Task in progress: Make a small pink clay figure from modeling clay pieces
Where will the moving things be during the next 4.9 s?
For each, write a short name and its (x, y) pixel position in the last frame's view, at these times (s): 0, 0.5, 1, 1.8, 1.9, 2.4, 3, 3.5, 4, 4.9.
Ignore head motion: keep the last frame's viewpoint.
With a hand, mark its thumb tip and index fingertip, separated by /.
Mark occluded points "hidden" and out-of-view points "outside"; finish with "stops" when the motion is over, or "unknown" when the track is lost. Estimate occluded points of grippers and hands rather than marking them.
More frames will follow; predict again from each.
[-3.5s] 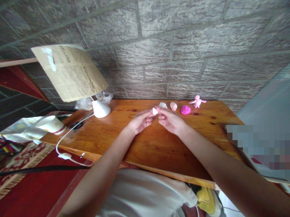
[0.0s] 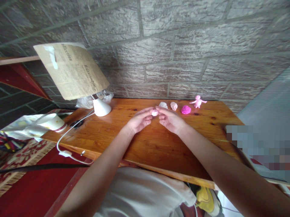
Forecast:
small pink clay cone: (155, 112) (155, 110) (155, 109) (142, 113) (143, 111) (145, 108) stops
light pink clay lump: hidden hidden hidden (165, 116) (164, 115) (154, 115) (153, 113) (152, 111) (152, 112) hidden
left hand: (155, 112)/(154, 109) (154, 110)/(154, 108) (155, 112)/(155, 106) (144, 113)/(144, 113) (144, 113)/(144, 112) (159, 121)/(157, 111) (158, 116)/(156, 111) (156, 114)/(154, 109) (157, 115)/(156, 111) (145, 112)/(146, 111)
right hand: (155, 110)/(156, 108) (156, 109)/(158, 106) (156, 108)/(157, 106) (163, 121)/(164, 118) (164, 117)/(163, 117) (155, 116)/(155, 113) (157, 113)/(154, 112) (157, 109)/(157, 109) (154, 112)/(154, 114) (155, 113)/(156, 109)

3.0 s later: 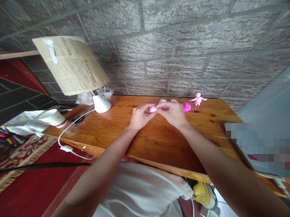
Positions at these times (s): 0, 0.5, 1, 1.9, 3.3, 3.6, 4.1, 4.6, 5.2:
light pink clay lump: (153, 109) (152, 108) (152, 109) hidden (131, 111) stops
left hand: (158, 113)/(156, 107) (156, 111)/(154, 106) (157, 111)/(156, 108) (145, 108)/(146, 108) (156, 111)/(156, 109) stops

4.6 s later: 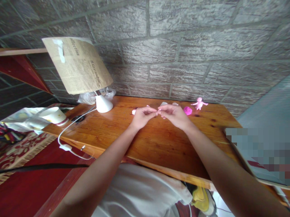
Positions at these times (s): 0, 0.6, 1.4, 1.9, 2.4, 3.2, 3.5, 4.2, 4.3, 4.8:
right hand: (157, 113)/(157, 110) (157, 113)/(158, 114) (158, 112)/(159, 109) (158, 113)/(159, 111) (157, 113)/(158, 110) (158, 116)/(159, 114) (159, 111)/(158, 117) (156, 115)/(158, 117) (157, 114)/(158, 117) (158, 117)/(158, 114)

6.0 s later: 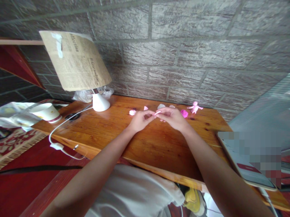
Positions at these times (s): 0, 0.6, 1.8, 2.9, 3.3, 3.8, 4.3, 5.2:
left hand: (157, 117)/(157, 116) (157, 117)/(156, 110) (156, 116)/(156, 115) (157, 116)/(156, 115) (157, 116)/(156, 114) (158, 115)/(158, 114) (158, 114)/(156, 119) (157, 114)/(158, 118)

